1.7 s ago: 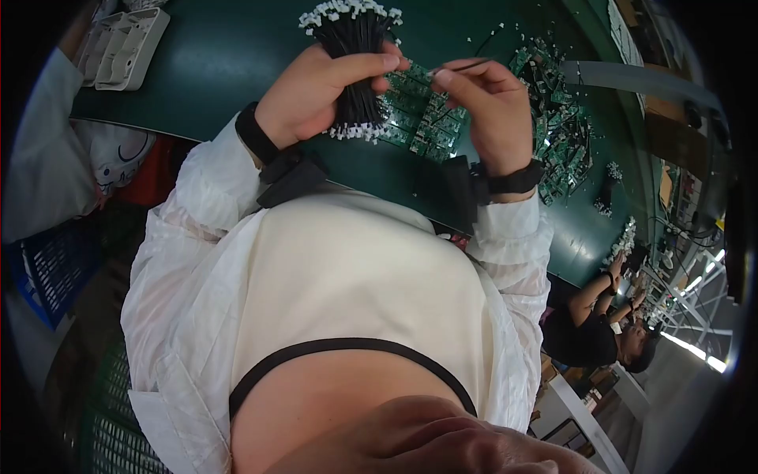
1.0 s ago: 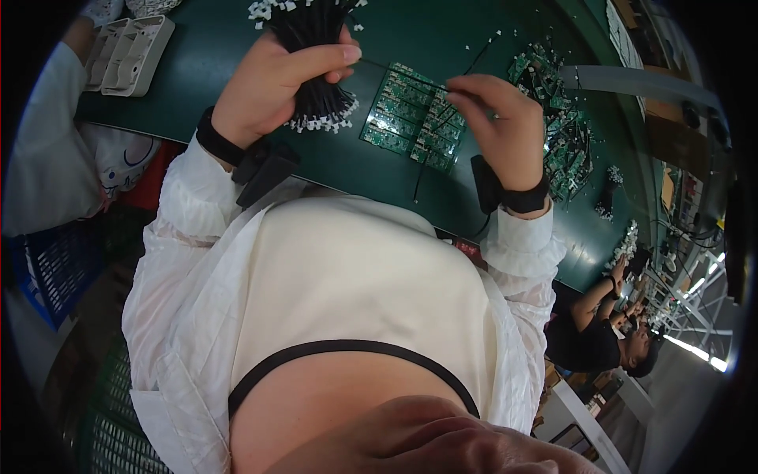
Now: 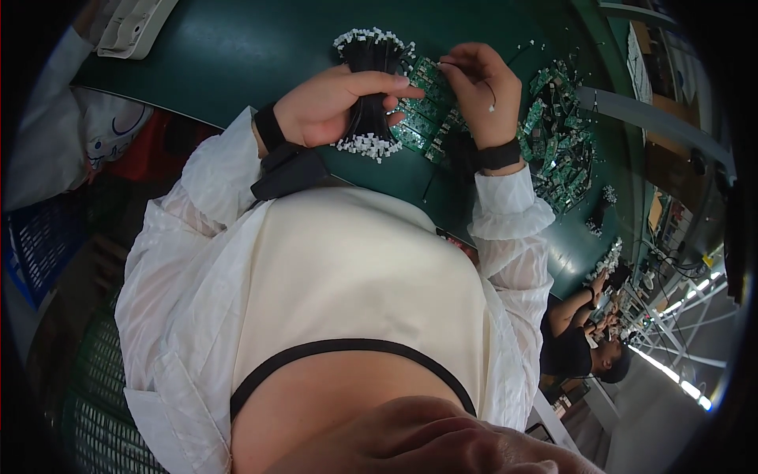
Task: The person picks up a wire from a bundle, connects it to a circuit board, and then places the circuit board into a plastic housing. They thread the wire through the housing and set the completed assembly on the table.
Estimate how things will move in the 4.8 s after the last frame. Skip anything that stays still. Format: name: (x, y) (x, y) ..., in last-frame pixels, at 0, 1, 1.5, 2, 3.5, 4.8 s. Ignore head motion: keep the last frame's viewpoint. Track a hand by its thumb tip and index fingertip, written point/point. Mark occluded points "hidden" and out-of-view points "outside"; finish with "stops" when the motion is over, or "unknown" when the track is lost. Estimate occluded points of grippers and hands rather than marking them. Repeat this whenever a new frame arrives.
bundle of black wires with white connectors: (372, 95) (374, 87) (370, 78) (365, 85) (362, 99) (346, 83)
single black wire: (478, 78) (474, 53) (453, 21) hidden hidden hidden
left hand: (402, 79)/(406, 88) (406, 74)/(410, 81) (402, 67)/(405, 75) (398, 79)/(405, 81) (399, 102)/(417, 92) (385, 88)/(398, 80)
right hand: (449, 64)/(451, 54) (441, 61)/(445, 58) (444, 48)/(446, 47) (412, 62)/(418, 51) (440, 65)/(438, 55) (430, 89)/(430, 69)

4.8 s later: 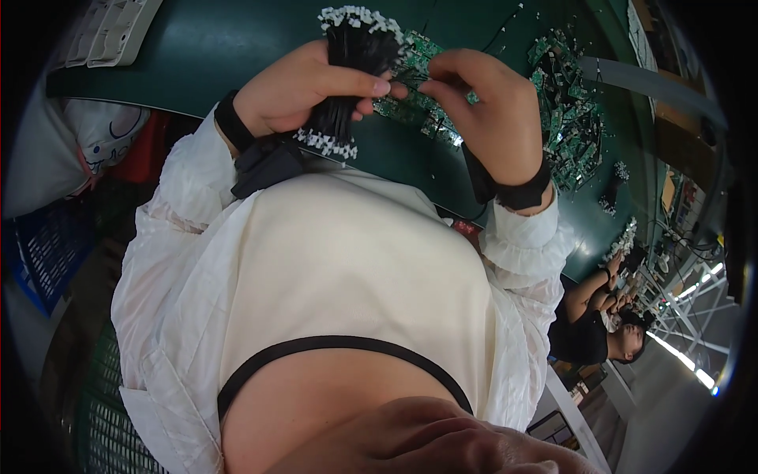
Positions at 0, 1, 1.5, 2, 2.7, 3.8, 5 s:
bundle of black wires with white connectors: (346, 83) (328, 35) (338, 41) (340, 41) (345, 49) (328, 54) (344, 67)
single black wire: (405, 78) (412, 52) (464, 91) (441, 74) (447, 42) hidden hidden
single black wire: hidden hidden hidden hidden hidden (438, 73) (423, 34)
left hand: (385, 88)/(398, 79) (367, 16)/(372, 13) (377, 26)/(374, 28) (382, 27)/(377, 29) (390, 42)/(388, 42) (371, 40)/(373, 42) (390, 64)/(392, 65)
right hand: (429, 89)/(430, 69) (471, 71)/(470, 60) (434, 64)/(434, 53) (434, 60)/(436, 52) (449, 55)/(446, 45) (488, 89)/(491, 75) (423, 64)/(427, 51)

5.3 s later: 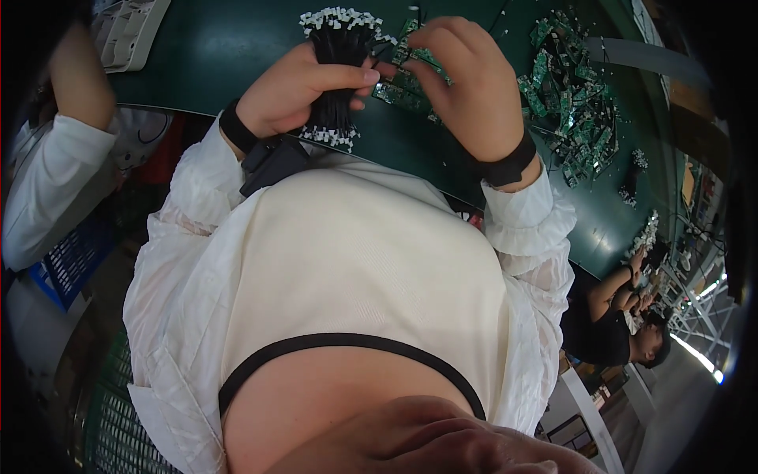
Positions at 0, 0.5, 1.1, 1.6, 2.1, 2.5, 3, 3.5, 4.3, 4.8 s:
bundle of black wires with white connectors: (338, 78) (326, 59) (342, 70) (332, 76) (312, 79) (314, 80) (317, 81) (329, 74) (343, 74) (352, 74)
green circuit board panel: (424, 77) (424, 77) (424, 77) (424, 77) (424, 77) (424, 77) (460, 77) (650, 186) (631, 177) (631, 177)
single black wire: hidden (420, 96) (434, 115) (412, 100) (391, 104) hidden hidden hidden hidden hidden
left hand: (375, 73)/(385, 69) (358, 45)/(371, 40) (375, 60)/(384, 57) (365, 66)/(378, 55) (345, 68)/(361, 59) (346, 72)/(354, 64) (347, 69)/(348, 63) (353, 62)/(353, 58) unknown
right hand: (414, 59)/(414, 45) (453, 71)/(452, 61) (404, 85)/(407, 78) (397, 79)/(396, 74) (391, 87)/(391, 72) (483, 126)/(491, 114) (500, 118)/(491, 103) (631, 208)/(630, 206) (529, 192)/(566, 175) (551, 146)/(592, 147)

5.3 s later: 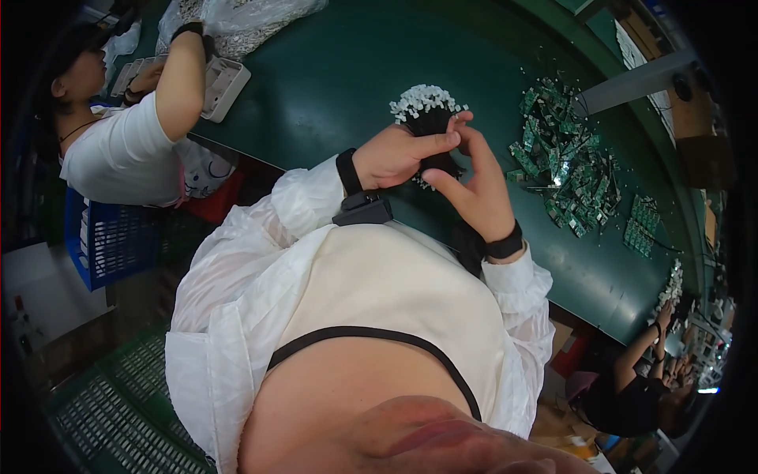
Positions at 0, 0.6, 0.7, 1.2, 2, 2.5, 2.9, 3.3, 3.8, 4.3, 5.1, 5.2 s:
bundle of black wires with white connectors: (432, 136) (412, 121) (414, 127) (424, 128) (425, 139) (441, 159) (595, 239) (647, 223) (618, 188) (646, 199) (645, 238) (642, 236)
left hand: (450, 134)/(465, 119) (441, 128)/(455, 115) (442, 132)/(456, 118) (446, 151)/(466, 133) (451, 159)/(457, 147) (455, 183)/(472, 159) (458, 167)/(473, 147) (451, 140)/(464, 128) (466, 153)/(476, 142) (466, 132)/(475, 108) (495, 182)/(513, 146) (497, 182)/(514, 145)
right hand: (429, 175)/(449, 129) (417, 157)/(431, 119) (419, 160)/(431, 124) (425, 166)/(436, 143) (426, 172)/(434, 158) (438, 186)/(445, 169) (561, 236)/(567, 235) (627, 223)/(632, 229) (603, 199)/(605, 198) (629, 202)/(632, 205) (624, 236)/(627, 240) (619, 233)/(621, 235)

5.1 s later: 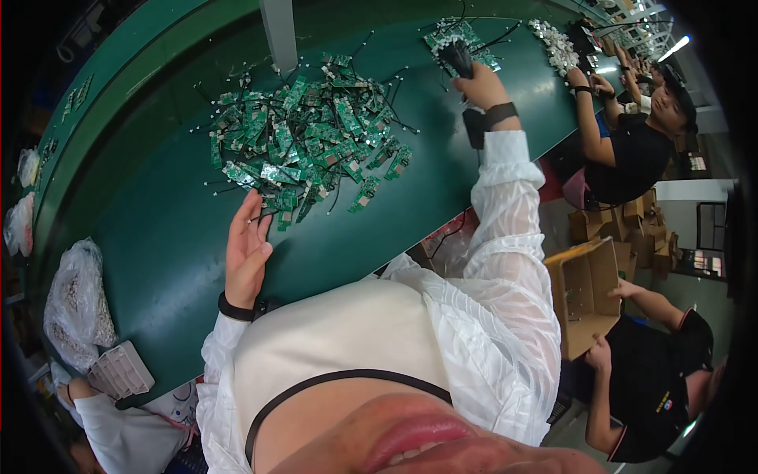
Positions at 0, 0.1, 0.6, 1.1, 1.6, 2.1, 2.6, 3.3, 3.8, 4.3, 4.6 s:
bundle of black wires with white connectors: (459, 65) (454, 69) (424, 35) (408, 38) (405, 48) stops
white plastic housing: (129, 369) (129, 369) (129, 369) (129, 369) (129, 369) (129, 369) (133, 353) (181, 324) (222, 303) (235, 300) (257, 291)
white plastic housing: hidden hidden hidden hidden (115, 392) (115, 392) (118, 367) (143, 317) (179, 274) (188, 267) (188, 267)
small green circuit board with black wire: hidden hidden hidden hidden hidden hidden hidden hidden (258, 119) (315, 134) (353, 170)
left hand: (267, 246)/(252, 197) (270, 243)/(252, 195) (246, 235)/(239, 220) (256, 226)/(252, 216) (246, 254)/(240, 242) (153, 348)/(127, 358) (155, 362)/(131, 368) (198, 344)/(164, 336) (245, 326)/(214, 303) (251, 321)/(224, 298) (268, 312)/(245, 285)
right hand: (451, 79)/(460, 75) (442, 84)/(449, 80) (411, 49)/(428, 42) (404, 52)/(419, 41) (423, 44)/(424, 26) (366, 189)/(354, 167) (340, 217)/(330, 192) (312, 181)/(309, 165) (283, 111)/(265, 111) (327, 138)/(318, 143) (343, 183)/(333, 178)

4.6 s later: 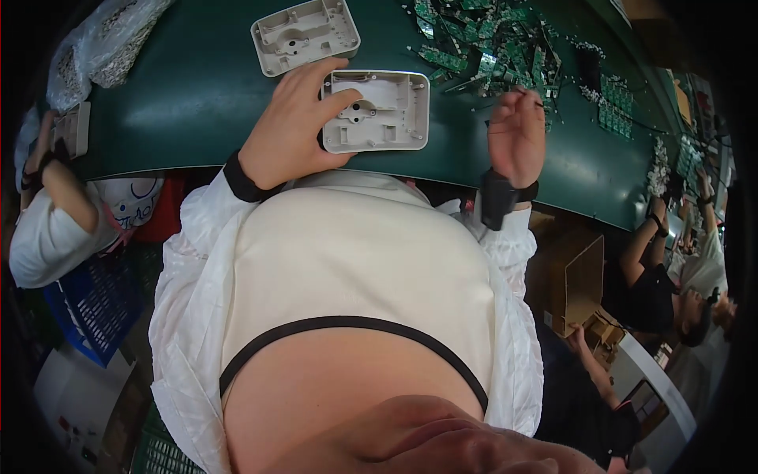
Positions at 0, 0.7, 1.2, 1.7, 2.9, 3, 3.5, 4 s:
white plastic housing: (375, 111) (394, 111) (395, 114) (397, 113) (402, 115) (408, 113) (411, 102) (409, 105)
small green circuit board with black wire: (547, 104) (463, 94) (448, 103) (433, 97) hidden hidden hidden hidden
left hand: (345, 146)/(356, 100) (367, 145)/(363, 57) (370, 142)/(369, 62) (376, 140)/(374, 65) (373, 145)/(369, 66) (373, 144)/(372, 63) (383, 138)/(375, 53) (369, 143)/(364, 56)
right hand: (529, 104)/(525, 93) (410, 125)/(410, 114) (399, 126)/(401, 119) (392, 126)/(396, 120) (387, 171)/(391, 159) (390, 169)/(395, 159) (393, 151)/(400, 142) (383, 145)/(389, 136)

